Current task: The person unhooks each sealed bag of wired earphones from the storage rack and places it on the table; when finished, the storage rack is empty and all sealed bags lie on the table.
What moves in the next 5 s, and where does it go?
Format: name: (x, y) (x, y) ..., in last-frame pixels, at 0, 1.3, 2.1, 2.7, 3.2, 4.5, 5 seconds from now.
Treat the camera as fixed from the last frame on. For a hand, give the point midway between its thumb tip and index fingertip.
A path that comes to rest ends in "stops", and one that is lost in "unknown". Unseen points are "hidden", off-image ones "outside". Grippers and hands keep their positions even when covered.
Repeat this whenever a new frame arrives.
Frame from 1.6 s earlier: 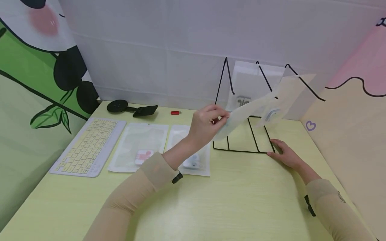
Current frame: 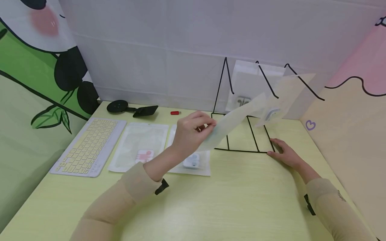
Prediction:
sealed bag of teal earphones: (231, 123) (178, 142) (147, 171) (133, 193) (132, 205) (116, 213) (118, 213)
left hand: (210, 125) (158, 140) (124, 168) (109, 194) (105, 212) (83, 221) (105, 185)

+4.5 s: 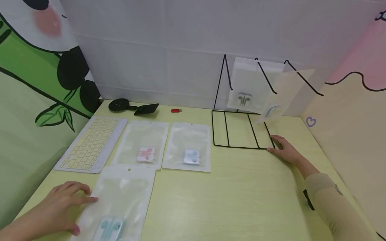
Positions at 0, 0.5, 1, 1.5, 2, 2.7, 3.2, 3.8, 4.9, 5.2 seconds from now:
sealed bag of teal earphones: (118, 208) (110, 190) stops
left hand: (87, 215) (107, 180) (144, 139) (185, 112) (208, 95) (223, 97) (228, 93) (234, 97) (228, 93) (226, 93)

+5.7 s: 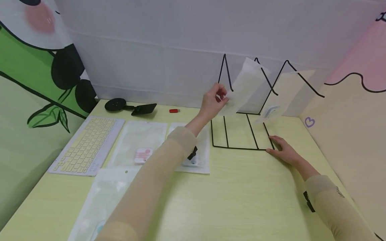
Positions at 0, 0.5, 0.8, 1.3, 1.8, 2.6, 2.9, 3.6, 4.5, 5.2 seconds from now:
sealed bag of grey earphones: (244, 88) (243, 89) (242, 91) (241, 92) (242, 94) (246, 94) (246, 95) (247, 101) (248, 105) (251, 105)
left hand: (221, 95) (218, 97) (218, 98) (216, 97) (217, 99) (218, 102) (218, 103) (216, 107) (215, 111) (217, 111)

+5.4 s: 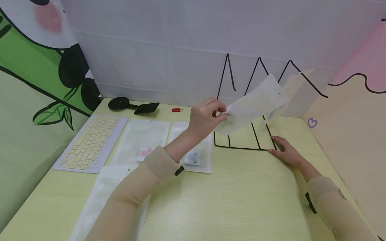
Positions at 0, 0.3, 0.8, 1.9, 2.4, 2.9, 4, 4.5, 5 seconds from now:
sealed bag of grey earphones: (253, 106) (248, 109) (239, 114) (206, 142) (198, 156) (187, 175) (184, 207) (183, 209) (182, 205)
left hand: (219, 111) (217, 114) (208, 119) (186, 139) (177, 156) (168, 174) (157, 213) (155, 216) (156, 212)

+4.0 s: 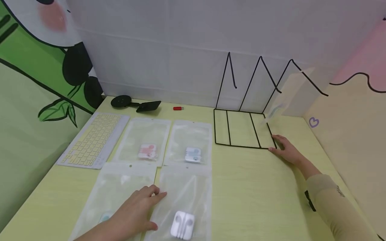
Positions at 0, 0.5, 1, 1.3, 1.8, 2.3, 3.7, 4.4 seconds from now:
left hand: (157, 209) (155, 212) (157, 208) (156, 207) (168, 173) (207, 137) (213, 134) (213, 134)

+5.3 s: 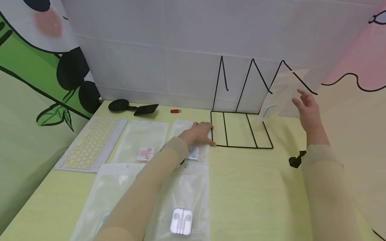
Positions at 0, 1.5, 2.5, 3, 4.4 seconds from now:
sealed bag of light blue earphones: (280, 95) (281, 97) (291, 111) (299, 121) (290, 160)
right hand: (289, 94) (285, 100) (301, 108) (309, 115) (301, 147)

